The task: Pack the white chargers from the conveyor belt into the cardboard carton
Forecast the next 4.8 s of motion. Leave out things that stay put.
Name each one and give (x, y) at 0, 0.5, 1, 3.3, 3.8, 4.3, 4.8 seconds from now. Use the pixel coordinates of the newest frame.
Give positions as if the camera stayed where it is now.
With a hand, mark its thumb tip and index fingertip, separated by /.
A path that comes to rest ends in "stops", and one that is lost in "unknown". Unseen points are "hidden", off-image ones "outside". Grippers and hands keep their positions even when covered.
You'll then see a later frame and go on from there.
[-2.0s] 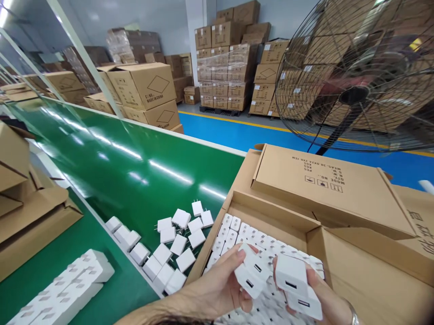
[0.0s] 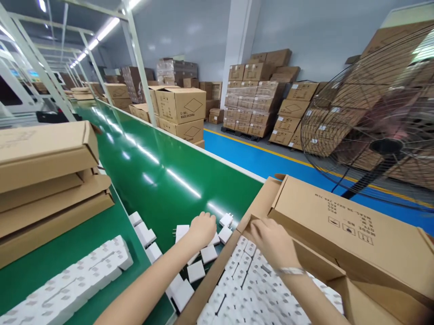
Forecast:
pair of white chargers: hidden hidden (229, 221) hidden hidden outside (246, 306)
pair of white chargers: hidden hidden hidden (198, 324) (196, 323) (197, 324) (206, 306)
left hand: (212, 225)/(215, 227) (202, 234)/(205, 229) (213, 243)/(219, 235) outside/(217, 310) outside/(215, 310) outside/(215, 313) outside/(216, 296)
right hand: (253, 227)/(253, 232) (224, 216)/(229, 213) (229, 217)/(233, 216) unknown

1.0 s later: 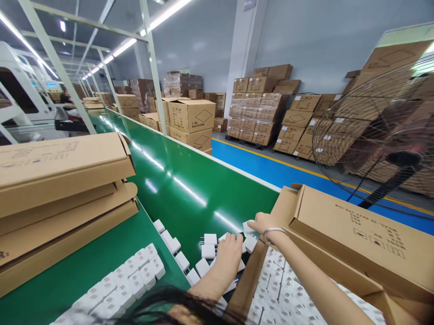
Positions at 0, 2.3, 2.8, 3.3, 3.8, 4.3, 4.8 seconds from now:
pair of white chargers: (250, 231) hidden hidden outside (292, 322) (307, 261) hidden
pair of white chargers: hidden outside outside outside (254, 319) hidden hidden
left hand: (237, 254)/(242, 246) outside/(273, 323) outside/(269, 324) outside outside/(263, 309) (301, 259)/(300, 247) (300, 248)/(295, 253)

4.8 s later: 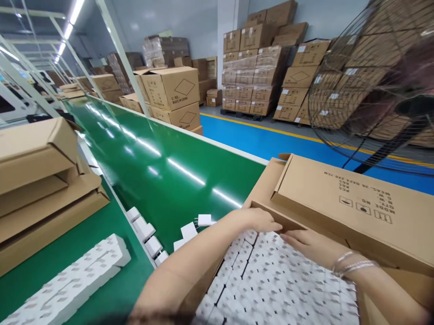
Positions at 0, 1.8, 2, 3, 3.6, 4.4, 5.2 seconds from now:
white charger: hidden (224, 283) (253, 222) hidden hidden hidden hidden
pair of white chargers: hidden hidden hidden (207, 241) (214, 227) hidden (219, 290)
pair of white chargers: hidden hidden hidden hidden (188, 244) hidden (187, 272)
left hand: (273, 223)/(269, 226) (225, 293)/(230, 260) (248, 232)/(254, 220) (191, 246)/(195, 237) (186, 252)/(185, 237) (192, 242)/(190, 247) (179, 254)/(195, 261)
right hand: (281, 235)/(282, 246) (270, 273)/(254, 263) unknown

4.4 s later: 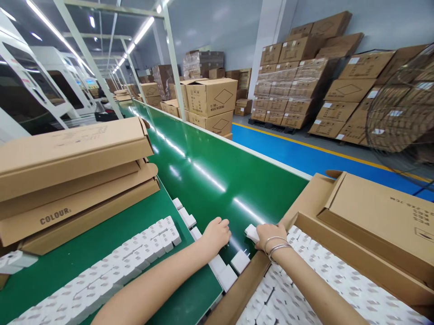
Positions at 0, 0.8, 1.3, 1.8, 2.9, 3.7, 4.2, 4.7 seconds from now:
pair of white chargers: hidden (278, 287) (279, 292) (281, 298) hidden hidden hidden hidden
pair of white chargers: hidden (245, 262) (244, 272) (245, 274) (377, 267) hidden hidden hidden
pair of white chargers: hidden hidden hidden hidden hidden (240, 260) (243, 241) (259, 252)
left hand: (228, 241)/(226, 245) (239, 243)/(249, 255) (237, 252)/(258, 265) (240, 252)/(259, 267) (373, 278)/(373, 266) (217, 263)/(219, 256) (220, 276)/(222, 253) (218, 218)/(217, 210)

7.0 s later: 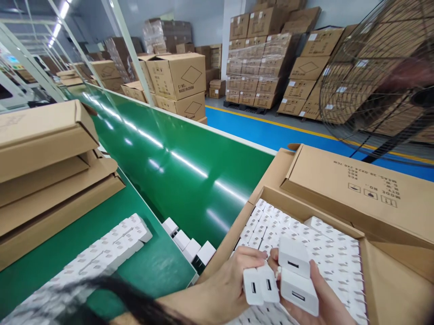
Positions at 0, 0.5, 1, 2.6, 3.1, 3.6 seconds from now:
pair of white chargers: (297, 275) (303, 207) (312, 221) hidden hidden hidden
pair of white chargers: (261, 284) (281, 238) (292, 213) hidden hidden hidden
white charger: hidden hidden hidden (191, 228) (241, 275) (265, 200)
left hand: (266, 304)/(263, 273) (277, 210)/(284, 201) (276, 207)/(284, 201) (189, 235)/(192, 222) (241, 283)/(242, 261) (264, 211)/(269, 200)
right hand: (310, 262)/(278, 256) (298, 214)/(300, 207) (322, 214)/(308, 207) unknown

